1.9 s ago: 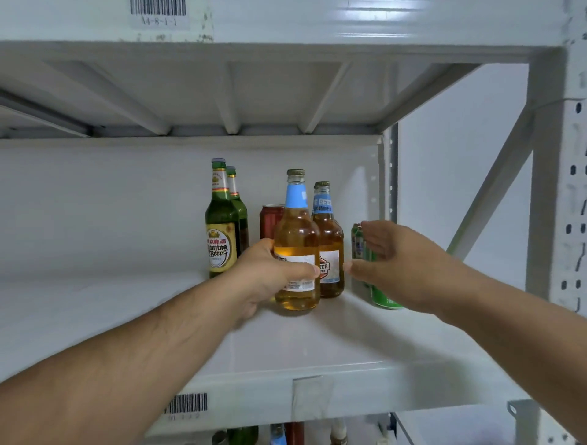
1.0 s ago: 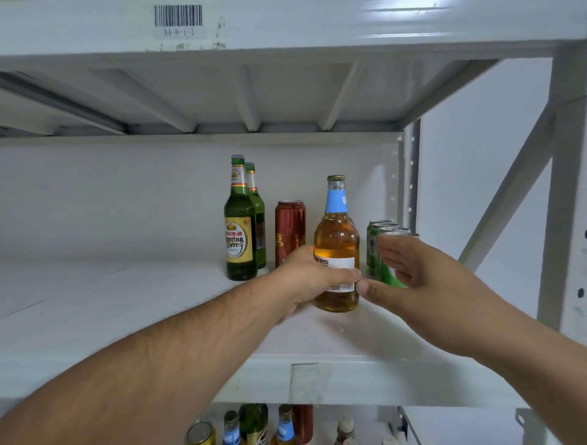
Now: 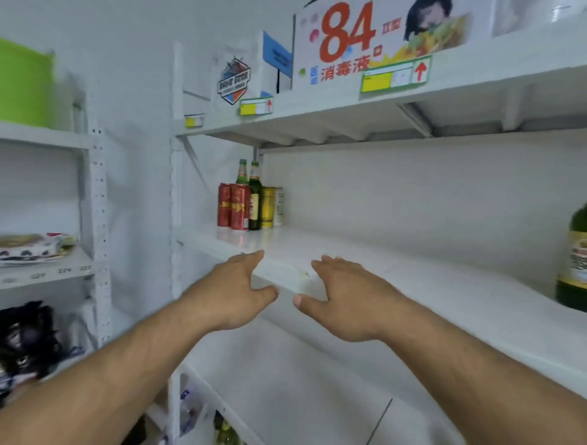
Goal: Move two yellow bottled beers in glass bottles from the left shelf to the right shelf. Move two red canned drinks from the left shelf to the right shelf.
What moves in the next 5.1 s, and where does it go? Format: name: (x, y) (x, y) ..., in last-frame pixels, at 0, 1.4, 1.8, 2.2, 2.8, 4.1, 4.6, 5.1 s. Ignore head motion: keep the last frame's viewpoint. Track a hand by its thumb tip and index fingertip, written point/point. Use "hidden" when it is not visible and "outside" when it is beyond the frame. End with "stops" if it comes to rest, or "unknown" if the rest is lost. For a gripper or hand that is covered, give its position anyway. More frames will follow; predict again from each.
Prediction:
tall red can: (225, 206) (225, 206) (225, 206) (223, 206) (227, 207) (293, 223) (385, 253) (489, 257)
tall red can: (239, 207) (239, 207) (239, 207) (239, 209) (247, 208) (336, 214) (476, 251) outside
left hand: (279, 282)/(265, 243) (211, 221)/(210, 205) (210, 211)/(209, 199) (223, 213)/(225, 205) (225, 211)/(228, 207) (285, 240)/(297, 227) (383, 274)/(395, 251) (499, 280)/(503, 256)
right hand: (292, 294)/(308, 263) (215, 221)/(229, 212) (213, 209)/(224, 204) (222, 194)/(235, 194) (227, 190)/(240, 194) (292, 176)/(318, 179) (416, 195)/(453, 200) (568, 194)/outside

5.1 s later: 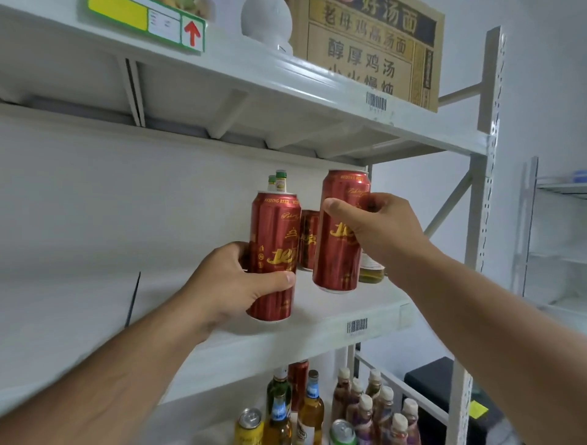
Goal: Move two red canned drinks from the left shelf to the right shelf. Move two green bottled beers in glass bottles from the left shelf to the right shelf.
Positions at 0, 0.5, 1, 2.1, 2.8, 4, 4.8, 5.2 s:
tall red can: (273, 256) (299, 247) (303, 249) (309, 256) (314, 251) (341, 250) stops
tall red can: (341, 230) (342, 237) (330, 248) (327, 245) (329, 244) hidden (320, 244) (320, 244)
left hand: (293, 275)/(281, 252) (318, 264)/(303, 246) (324, 262)/(307, 246) (329, 268)/(313, 253) (336, 264)/(318, 249) (365, 261)/(337, 248) (177, 355)/(108, 297) unknown
right hand: (328, 197)/(339, 202) (334, 213)/(342, 214) (324, 227)/(330, 227) (321, 226)/(325, 226) (326, 232)/(329, 228) (391, 267)/(382, 243) (233, 345)/(203, 280) unknown

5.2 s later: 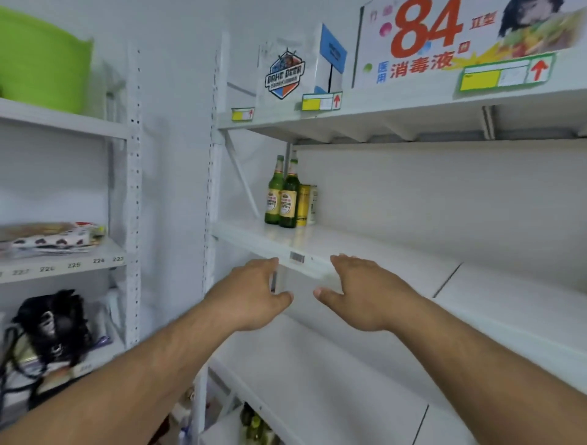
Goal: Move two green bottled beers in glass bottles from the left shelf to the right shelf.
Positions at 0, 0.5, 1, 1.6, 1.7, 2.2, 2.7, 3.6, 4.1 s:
green Yanjing beer bottle: (274, 195) (274, 195) (274, 195) (274, 195) (274, 195) (274, 195) (275, 196) (309, 200) (358, 215)
green Yanjing beer bottle: (290, 197) (290, 197) (290, 197) (290, 197) (290, 197) (289, 198) (290, 198) (327, 192) (390, 205)
left hand: (296, 288)/(282, 256) (257, 255)/(245, 225) (271, 227)/(264, 206) (262, 209)/(261, 198) (262, 206)/(260, 196) (275, 203)/(272, 198) (277, 204)/(276, 199) (304, 211)/(311, 205) (351, 233)/(361, 222)
right hand: (313, 286)/(330, 251) (265, 254)/(284, 231) (279, 228)/(293, 214) (272, 212)/(284, 204) (269, 209)/(282, 202) (278, 192)/(288, 192) (276, 190)/(289, 192) (314, 182)/(325, 185) (371, 189)/(389, 192)

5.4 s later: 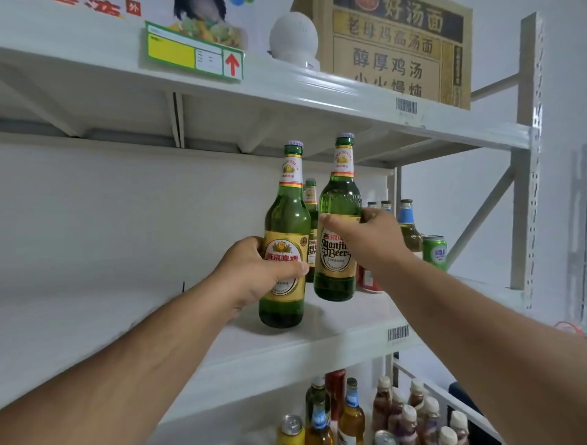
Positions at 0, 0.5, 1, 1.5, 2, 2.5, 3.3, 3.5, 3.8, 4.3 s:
green Yanjing beer bottle: (285, 244) (293, 239) (296, 240) (297, 244) (301, 245) (309, 243) (334, 244) stops
green Yanjing beer bottle: (338, 227) (338, 231) (331, 237) (331, 238) (330, 237) (334, 229) stops
left hand: (308, 269)/(289, 252) (321, 258)/(297, 247) (322, 258)/(301, 247) (324, 261)/(300, 250) (328, 262)/(304, 252) (335, 259)/(314, 250) (360, 258)/(335, 249) (361, 257)/(335, 248) (343, 268)/(305, 246) (168, 347)/(113, 304)
right hand: (322, 217)/(334, 217) (322, 225)/(329, 225) (313, 231)/(322, 230) (313, 234)/(320, 233) (313, 233)/(319, 231) (341, 236)/(344, 228) (375, 263)/(372, 233) (380, 266)/(375, 232) (365, 279)/(351, 243) (227, 335)/(206, 278)

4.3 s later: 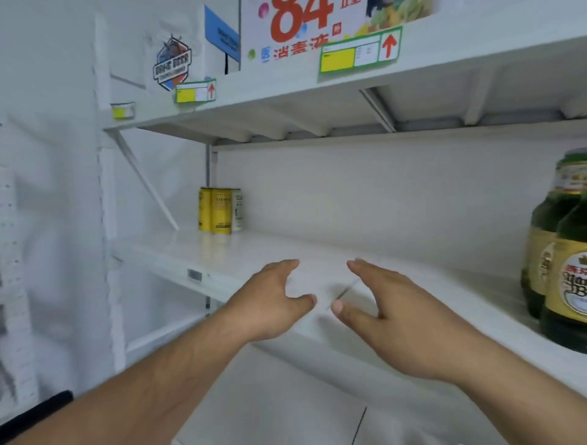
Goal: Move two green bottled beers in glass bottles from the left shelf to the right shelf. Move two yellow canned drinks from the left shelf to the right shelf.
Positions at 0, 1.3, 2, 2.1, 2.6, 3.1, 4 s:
left hand: (316, 290)/(298, 251) (129, 256)/(127, 227) (173, 229)/(171, 211) (175, 227)/(174, 210) (185, 217)/(184, 206) (205, 216)/(204, 212) (202, 218)/(204, 210)
right hand: (336, 294)/(347, 249) (140, 252)/(168, 230) (184, 235)/(204, 218) (187, 230)/(208, 215) (193, 220)/(211, 214) (206, 200)/(224, 203) (208, 196)/(220, 201)

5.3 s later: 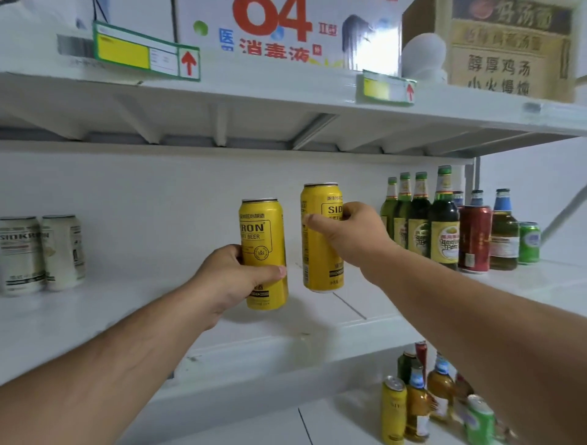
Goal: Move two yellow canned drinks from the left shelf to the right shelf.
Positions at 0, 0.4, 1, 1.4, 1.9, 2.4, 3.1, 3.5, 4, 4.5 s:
tall yellow can: (263, 254) (319, 247) (343, 232) (347, 226) (342, 234) (348, 239) (382, 230) (385, 233) (383, 236) (390, 235)
tall yellow can: (323, 238) (365, 230) (377, 225) (369, 225) (366, 234) (368, 233) (384, 229) hidden hidden hidden
left hand: (286, 274)/(269, 258) (340, 264)/(320, 249) (359, 245)/(341, 235) (360, 239)/(341, 232) (349, 250)/(334, 242) (352, 255)/(338, 247) (386, 244)/(371, 233) (387, 246)/(374, 238) (389, 249)/(370, 242) (354, 251)/(332, 225)
right hand: (305, 212)/(320, 216) (349, 209)/(361, 212) (365, 207)/(374, 211) (359, 211)/(368, 213) (354, 222)/(361, 226) (366, 227)/(369, 230) (393, 255)/(389, 243) (399, 264)/(386, 254) (402, 264)/(389, 255) (394, 255)/(387, 248)

